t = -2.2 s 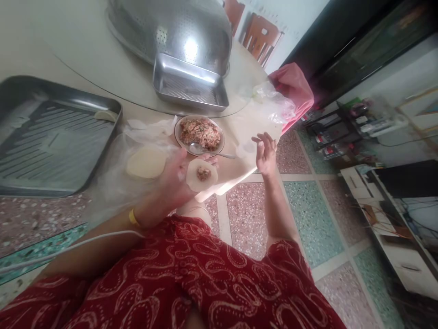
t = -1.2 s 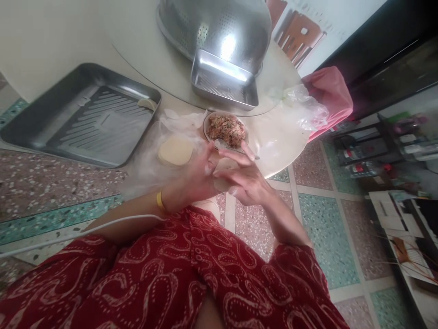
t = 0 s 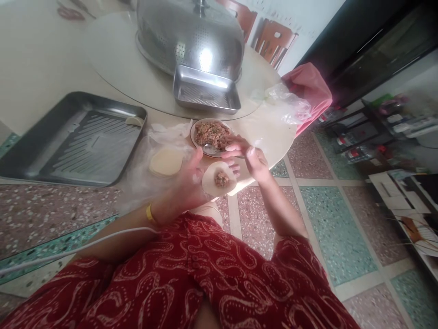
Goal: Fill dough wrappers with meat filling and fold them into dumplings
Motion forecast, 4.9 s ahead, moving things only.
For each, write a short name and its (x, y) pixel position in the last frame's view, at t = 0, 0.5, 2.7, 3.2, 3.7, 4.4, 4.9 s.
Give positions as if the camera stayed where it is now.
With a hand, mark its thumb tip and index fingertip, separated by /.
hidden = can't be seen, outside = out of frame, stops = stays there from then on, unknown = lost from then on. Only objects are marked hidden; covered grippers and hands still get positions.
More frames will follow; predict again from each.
dumpling wrapper with meat filling: (219, 179) (223, 176) (229, 185) (225, 178) (223, 178) (213, 180) (205, 179)
left hand: (200, 149)/(233, 159) (205, 143)/(241, 158) (227, 178)/(235, 187) (224, 174)/(230, 160) (220, 172)/(225, 154) (210, 187)/(207, 176) (201, 181)/(202, 177)

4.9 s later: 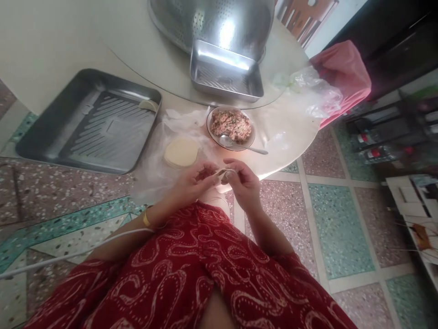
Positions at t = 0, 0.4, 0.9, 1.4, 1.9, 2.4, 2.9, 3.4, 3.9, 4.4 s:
dumpling wrapper with meat filling: (223, 175) (217, 176) (215, 176) (207, 178) (203, 175) (198, 180) (198, 178) (198, 178) (198, 178) (195, 173)
left hand: (220, 177)/(219, 172) (211, 173)/(209, 174) (207, 176)/(209, 180) (203, 175)/(204, 172) (195, 174)/(194, 178) (193, 175)/(193, 182) (192, 182)/(193, 181) (192, 179)/(189, 181) (190, 178)/(192, 179) (195, 175)/(203, 165)
right hand: (226, 173)/(226, 169) (218, 179)/(215, 176) (210, 181)/(210, 168) (208, 177)/(202, 171) (208, 175)/(204, 170) (199, 182)/(194, 181) (196, 182)/(191, 171) (198, 178)/(194, 174) (196, 178)/(192, 173) (201, 172)/(188, 165)

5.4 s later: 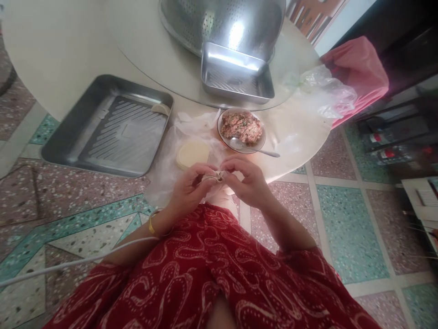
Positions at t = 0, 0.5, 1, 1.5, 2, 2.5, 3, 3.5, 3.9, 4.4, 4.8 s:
left hand: (214, 179)/(214, 177) (211, 180)/(207, 176) (212, 177)/(212, 174) (217, 180)/(218, 176) (218, 177)/(217, 174) (216, 176)/(216, 173) (217, 175)/(216, 173) (220, 179)/(218, 174) (220, 181)/(223, 178) (222, 180)/(222, 176) (225, 179)/(219, 174)
right hand: (222, 172)/(219, 177) (216, 177)/(210, 180) (217, 177)/(213, 178) (233, 179)/(230, 180) (230, 181)/(229, 181) (225, 179)/(224, 177) (225, 184)/(225, 181) (231, 181)/(229, 178) (230, 175)/(230, 177) (228, 175)/(226, 177) (227, 174)/(222, 176)

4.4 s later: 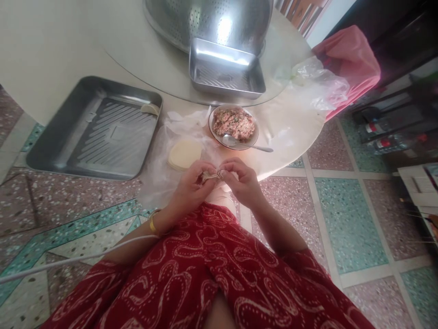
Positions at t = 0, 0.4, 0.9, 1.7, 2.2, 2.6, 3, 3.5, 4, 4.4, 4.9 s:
dumpling wrapper with meat filling: (213, 175) (213, 174) (216, 176) (217, 176) (233, 191) (240, 197) (240, 199) (242, 198) (242, 194) (242, 197) (240, 194)
left hand: (215, 178)/(214, 174) (217, 177)/(211, 172) (215, 175)/(218, 171) (222, 175)/(218, 173) (236, 193)/(239, 193) (240, 198)/(244, 196) (246, 202)/(247, 201) (249, 205)/(254, 192) (239, 195)/(243, 194) (244, 198)/(247, 195) (235, 191)/(239, 190)
right hand: (220, 173)/(218, 175) (219, 172)/(214, 174) (224, 178)/(218, 165) (223, 177)/(218, 176) (242, 158)/(215, 150) (246, 161)/(227, 157) (242, 164)/(228, 160) (251, 167)/(236, 156) (251, 167)/(236, 155) (251, 164)/(232, 153) (254, 167)/(240, 156)

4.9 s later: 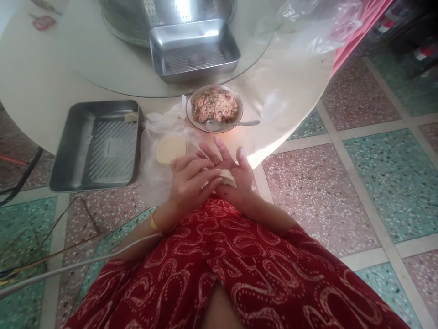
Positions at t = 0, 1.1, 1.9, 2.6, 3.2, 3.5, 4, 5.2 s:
dumpling wrapper with meat filling: (224, 177) (224, 178) (226, 177) (227, 174) (221, 178) (217, 178) (213, 177) (213, 182)
left hand: (217, 176)/(219, 174) (217, 174)/(216, 176) (221, 174)/(220, 172) (217, 178)/(214, 177) (214, 178)/(211, 179) (209, 180)/(207, 180) (210, 183)/(205, 178) (209, 183)/(210, 181)
right hand: (237, 146)/(215, 139) (236, 146)/(215, 138) (238, 145)/(216, 138) (243, 142)/(221, 131) (239, 145)/(216, 138) (231, 144)/(208, 140) (226, 144)/(204, 141) (218, 149)/(192, 152)

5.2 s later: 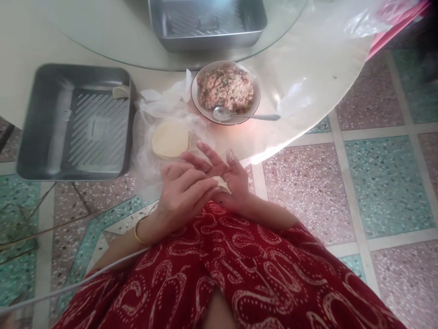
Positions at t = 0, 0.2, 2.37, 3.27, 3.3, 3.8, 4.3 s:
left hand: (215, 186)/(216, 184) (216, 187)/(217, 185) (228, 193)/(225, 181) (220, 189)/(217, 183) (220, 188)/(217, 183) (220, 188)/(222, 175) (211, 190)/(219, 179)
right hand: (229, 146)/(197, 146) (227, 147)/(197, 146) (230, 146)/(204, 145) (224, 149)/(200, 149) (224, 150)/(200, 149) (222, 152)/(197, 148) unknown

